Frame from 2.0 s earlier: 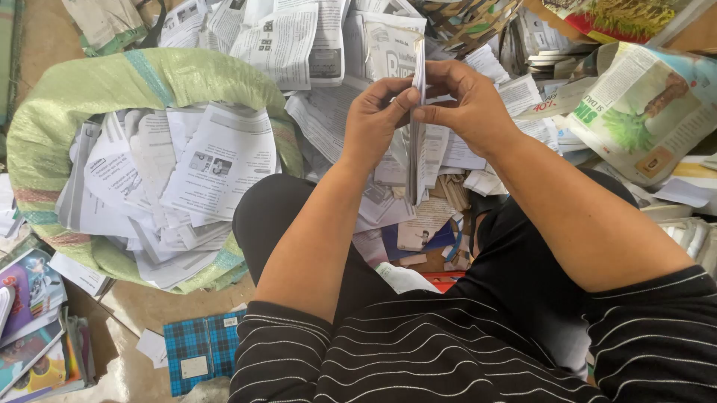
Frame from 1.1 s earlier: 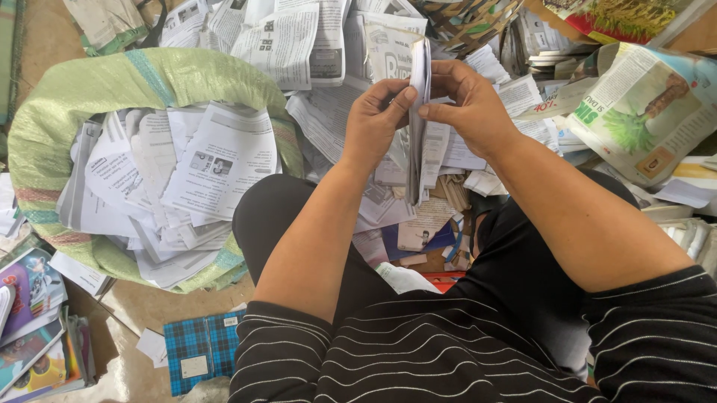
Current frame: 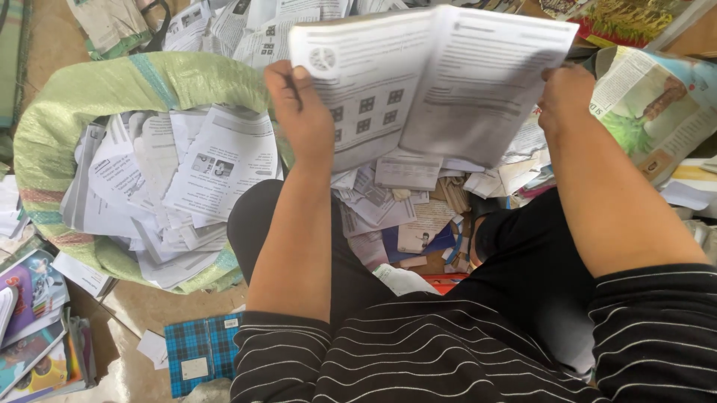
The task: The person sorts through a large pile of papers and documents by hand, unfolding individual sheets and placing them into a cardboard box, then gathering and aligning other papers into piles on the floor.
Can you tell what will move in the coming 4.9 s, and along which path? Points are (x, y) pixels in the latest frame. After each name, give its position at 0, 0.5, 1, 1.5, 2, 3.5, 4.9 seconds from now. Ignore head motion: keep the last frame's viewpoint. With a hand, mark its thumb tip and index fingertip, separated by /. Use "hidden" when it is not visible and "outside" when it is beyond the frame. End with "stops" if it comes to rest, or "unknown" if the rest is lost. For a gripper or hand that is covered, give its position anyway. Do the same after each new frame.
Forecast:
printed paper booklet: (426, 87) (416, 107) (439, 132) (422, 159) (401, 128) (376, 128) (414, 192)
bunch of loose printed pages: hidden hidden hidden hidden hidden (530, 52) (422, 89)
left hand: (292, 71)/(297, 71) (366, 90)/(365, 88) (428, 141)/(413, 102) (418, 119)/(410, 118) (370, 95)/(363, 97) (290, 68)/(292, 93) (437, 142)/(415, 78)
right hand: (548, 73)/(549, 65) (474, 76)/(481, 63) (434, 118)/(435, 117) (429, 110)/(436, 112) (464, 104)/(463, 102) (577, 42)/(574, 45) (441, 120)/(427, 95)

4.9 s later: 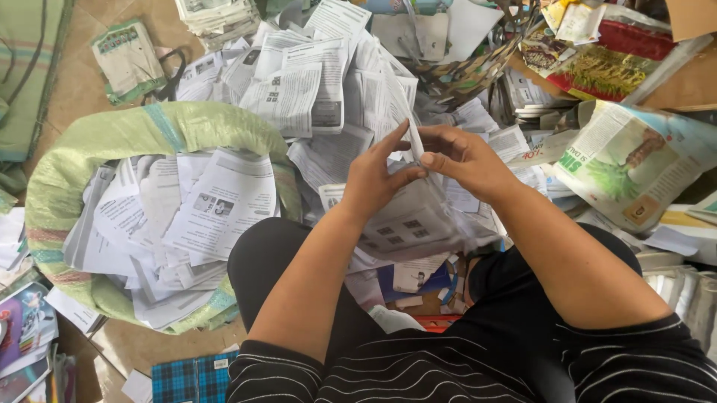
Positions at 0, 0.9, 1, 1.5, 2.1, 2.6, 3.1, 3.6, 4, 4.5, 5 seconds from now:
left hand: (424, 176)/(404, 119) (429, 179)/(405, 129) (431, 181)/(408, 130) (432, 183)/(406, 133) (431, 185)/(411, 140) (429, 172)/(403, 139) (427, 170)/(402, 151) (429, 173)/(404, 157) (427, 171)/(408, 159) stops
right hand: (427, 157)/(415, 134) (429, 167)/(424, 145) (428, 171)/(423, 147) (432, 164)/(422, 150) (433, 164)/(426, 151) (426, 159)/(418, 156) (433, 149)/(427, 151) (418, 156)/(421, 154) stops

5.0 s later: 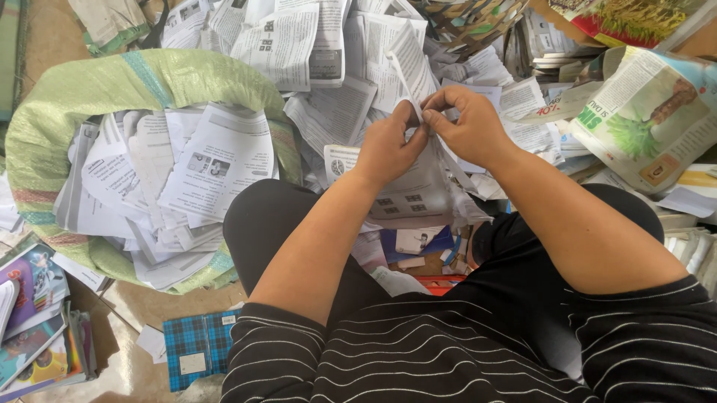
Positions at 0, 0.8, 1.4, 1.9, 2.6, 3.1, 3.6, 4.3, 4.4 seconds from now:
bunch of loose printed pages: (419, 95) (416, 112) (464, 86) (457, 95) (427, 113) (426, 115) (428, 116) (460, 94) (466, 106)
left hand: (427, 127)/(415, 121) (423, 125)/(412, 121) (339, 93)/(333, 88) (379, 105)/(361, 88) (436, 117)/(428, 118) (429, 119)/(423, 121) (429, 119)/(424, 119) (338, 97)/(341, 100) (323, 94)/(317, 105)
right hand: (427, 115)/(429, 114) (426, 128)/(430, 125) (610, 50)/(603, 53) (543, 51)/(537, 52) (445, 122)/(444, 117) (442, 125)/(439, 118) (440, 126)/(437, 117) (588, 60)/(583, 58) (603, 64)/(593, 62)

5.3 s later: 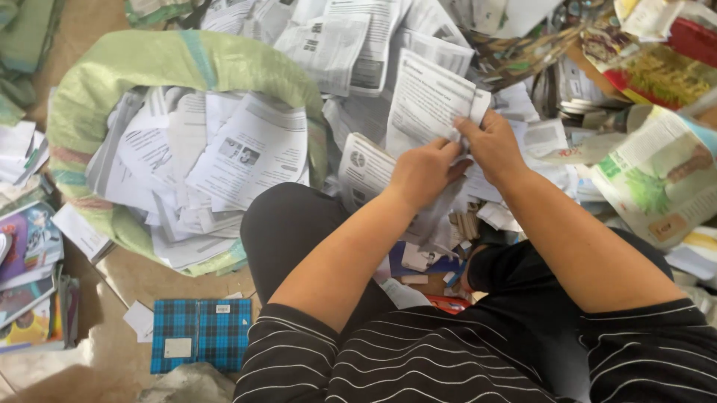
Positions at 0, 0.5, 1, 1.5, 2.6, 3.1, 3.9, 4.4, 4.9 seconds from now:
printed paper booklet: (375, 179) (375, 179) (385, 183) (498, 149) (499, 153) (500, 157) (507, 159) (500, 159) (509, 148)
bunch of loose printed pages: (431, 106) outside (366, 37) stops
left hand: (467, 163)/(456, 154) (441, 143)/(424, 134) (438, 112)/(424, 110) (424, 80)/(403, 68) (489, 146)/(482, 119) (487, 144)/(477, 121) (491, 145)/(483, 130) (480, 143)/(476, 141) (463, 143)/(460, 135)
right hand: (457, 120)/(451, 111) outside (435, 28)/(416, 49) (538, 147)/(533, 128) (483, 158)/(490, 137) (487, 164)/(488, 136) (492, 157)/(494, 134) (485, 157)/(490, 134) (518, 133)/(508, 127)

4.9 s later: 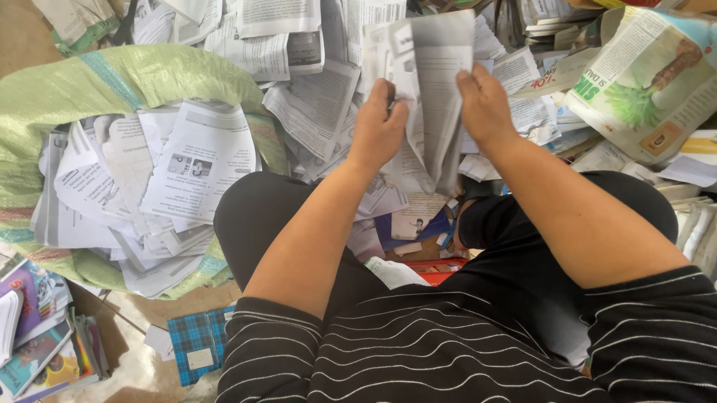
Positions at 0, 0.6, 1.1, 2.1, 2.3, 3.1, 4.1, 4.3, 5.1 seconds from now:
printed paper booklet: (423, 98) (457, 64) (460, 104) (444, 65) (427, 89) (427, 104) (430, 89) (428, 77) (485, 73)
left hand: (400, 102)/(396, 94) (331, 81)/(283, 75) (395, 100)/(386, 100) (382, 101)/(391, 74) (437, 120)/(424, 83) (435, 121)/(432, 95) (391, 97)/(402, 107) (345, 82)/(358, 79) (412, 115)/(352, 67)
right hand: (456, 76)/(448, 72) (614, 8)/(610, 19) (547, 22)/(542, 17) (520, 30)/(513, 25) (450, 80)/(438, 76) (437, 98)/(433, 89) (464, 75)/(454, 64) (534, 33)/(531, 17) (567, 59)/(563, 56)

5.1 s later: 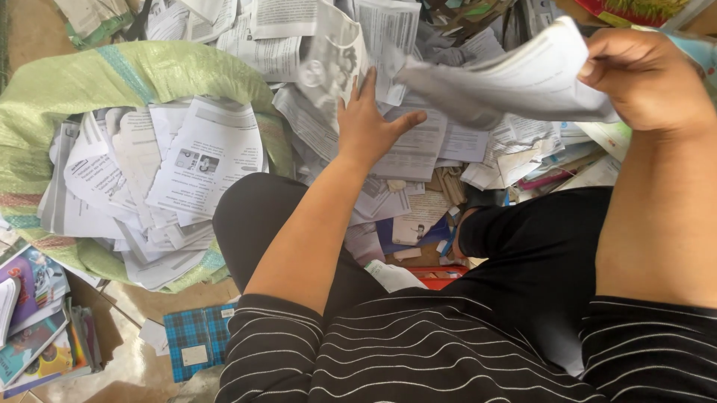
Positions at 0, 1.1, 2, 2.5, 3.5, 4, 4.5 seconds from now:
printed paper booklet: (499, 81) (444, 153) (437, 92) (311, 56) (412, 81) (419, 89) (423, 95)
left hand: (424, 119)/(368, 69) (429, 115)/(417, 123) (366, 75)/(361, 85) (207, 71)/(218, 56) (428, 98)/(425, 96) (447, 127)/(423, 78) (439, 119)/(430, 75)
right hand: (580, 71)/(577, 68) (437, 114)/(453, 109) (559, 29)/(557, 42) (646, 22)/(653, 9) (431, 114)/(434, 89) (445, 108)/(440, 89) (448, 105)/(445, 85)

